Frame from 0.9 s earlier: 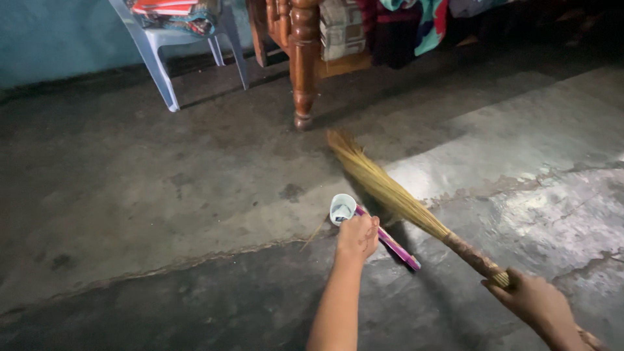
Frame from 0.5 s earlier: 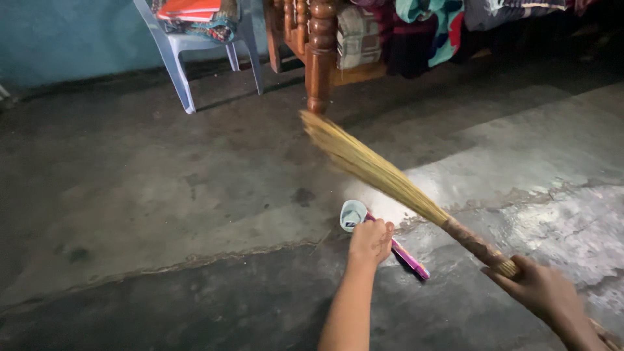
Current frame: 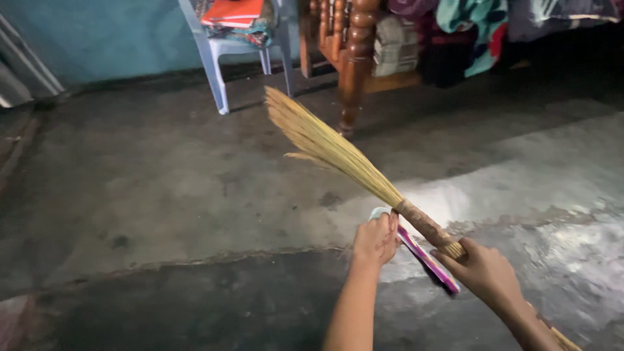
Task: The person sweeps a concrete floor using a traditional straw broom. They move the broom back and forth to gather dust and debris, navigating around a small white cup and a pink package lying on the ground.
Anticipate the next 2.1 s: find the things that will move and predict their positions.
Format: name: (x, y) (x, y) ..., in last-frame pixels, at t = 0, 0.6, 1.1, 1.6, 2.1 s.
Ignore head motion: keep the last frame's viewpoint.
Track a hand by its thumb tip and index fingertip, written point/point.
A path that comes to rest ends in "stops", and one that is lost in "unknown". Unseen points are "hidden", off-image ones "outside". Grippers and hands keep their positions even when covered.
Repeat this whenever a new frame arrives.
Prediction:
straw broom: (396, 200) (353, 196) (344, 188) (307, 158) (269, 104)
left hand: (392, 230)/(393, 223) (355, 219)/(352, 217) (348, 207)/(342, 204) (331, 167)/(312, 176) (297, 112)/(269, 123)
right hand: (437, 256)/(457, 255) (389, 249)/(407, 247) (369, 244)/(388, 248) (334, 207)/(353, 212) (301, 153)/(322, 153)

